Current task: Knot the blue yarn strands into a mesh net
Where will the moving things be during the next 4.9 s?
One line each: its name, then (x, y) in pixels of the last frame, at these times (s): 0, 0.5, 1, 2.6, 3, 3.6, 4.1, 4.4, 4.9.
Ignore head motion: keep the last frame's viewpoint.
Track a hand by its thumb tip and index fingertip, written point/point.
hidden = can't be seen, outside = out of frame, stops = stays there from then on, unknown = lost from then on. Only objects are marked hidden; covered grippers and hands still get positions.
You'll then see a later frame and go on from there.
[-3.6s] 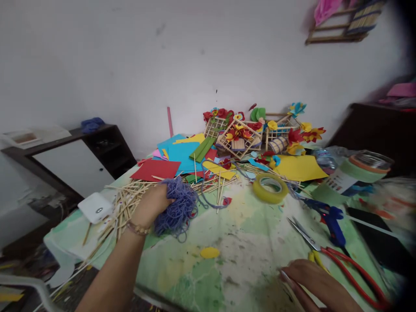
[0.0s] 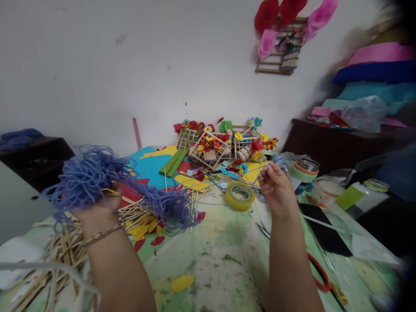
tangled bundle of blue yarn: (98, 178) (82, 185) (119, 173) (180, 186) (150, 193) (169, 202) (196, 209) (199, 216) (200, 207)
right hand: (267, 168)/(270, 165) (297, 166)/(300, 163) (266, 171)/(263, 165) (251, 178)/(248, 180) (325, 175)/(335, 177) (231, 181)/(240, 181) (211, 196)/(210, 189) (217, 194)/(214, 184) (229, 186)/(228, 180)

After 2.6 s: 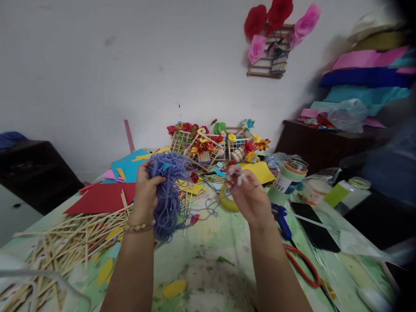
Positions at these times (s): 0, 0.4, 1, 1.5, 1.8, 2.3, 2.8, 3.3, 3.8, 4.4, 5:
tangled bundle of blue yarn: (168, 189) (136, 197) (156, 206) (185, 211) (187, 218) (189, 209) (201, 214) (200, 208) (198, 212) (199, 215) (191, 207)
right hand: (240, 179)/(238, 182) (309, 175)/(318, 176) (222, 182)/(231, 182) (203, 199)/(202, 191) (209, 196)/(205, 186) (221, 187)/(220, 181) (226, 180)/(224, 177) (235, 181)/(237, 175) (230, 179)/(230, 176) (241, 177)/(242, 176) (245, 191)/(243, 179)

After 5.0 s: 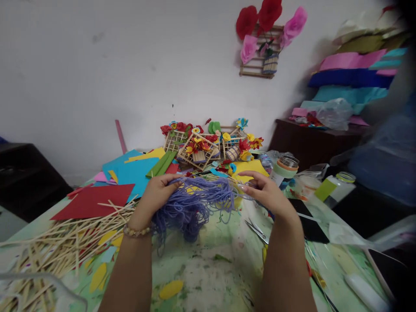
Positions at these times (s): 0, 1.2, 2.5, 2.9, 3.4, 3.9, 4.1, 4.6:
tangled bundle of blue yarn: (187, 206) (179, 208) (176, 212) (183, 219) (185, 215) (190, 214) stops
left hand: (183, 181)/(185, 177) (164, 180)/(164, 176) (176, 177)/(175, 180) (190, 196)/(189, 203) (192, 187)/(195, 181) (193, 192)/(198, 191) (193, 192)/(199, 190) (190, 189)/(197, 182)

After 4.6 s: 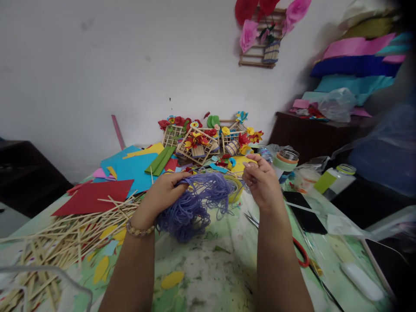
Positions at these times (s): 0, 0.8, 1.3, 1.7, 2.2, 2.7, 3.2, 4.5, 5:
tangled bundle of blue yarn: (190, 206) (196, 213) (199, 218) (195, 220) (197, 219) (182, 209) (166, 210) (189, 208) (196, 206)
left hand: (188, 184)/(196, 177) (198, 189)/(203, 194) (206, 203)/(208, 201) (205, 195)/(206, 198) (205, 194)/(206, 196) (176, 181)/(176, 183) (160, 175)/(160, 175) (187, 183)/(192, 169) (198, 196)/(193, 180)
right hand: (244, 165)/(246, 160) (251, 163)/(255, 159) (253, 163)/(256, 159) (224, 180)/(223, 171) (212, 189)/(210, 183) (272, 164)/(271, 158) (262, 167)/(256, 162) (229, 176)/(220, 167) (226, 171)/(225, 179)

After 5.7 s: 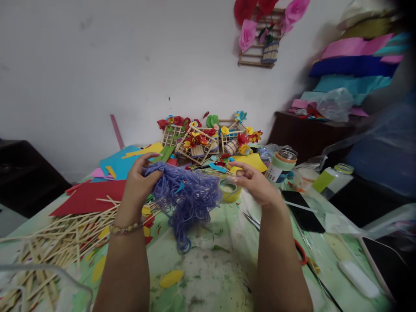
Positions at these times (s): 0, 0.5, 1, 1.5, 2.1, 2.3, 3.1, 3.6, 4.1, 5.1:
tangled bundle of blue yarn: (187, 198) (189, 203) (198, 206) (186, 203) (189, 201) (188, 199) (196, 209) (194, 213) stops
left hand: (163, 170)/(160, 158) (180, 171)/(180, 169) (184, 191)/(186, 186) (164, 172)/(171, 172) (164, 184)/(163, 184) (162, 183)/(157, 190) (186, 188)/(183, 199) (190, 187)/(184, 200) stops
right hand: (232, 178)/(229, 165) (202, 186)/(204, 178) (229, 170)/(234, 180) (235, 176)/(235, 182) (258, 158)/(256, 164) (254, 162)/(254, 171) (202, 183)/(199, 183) (200, 186)/(203, 173) (212, 182)/(209, 179) (198, 192)/(204, 183)

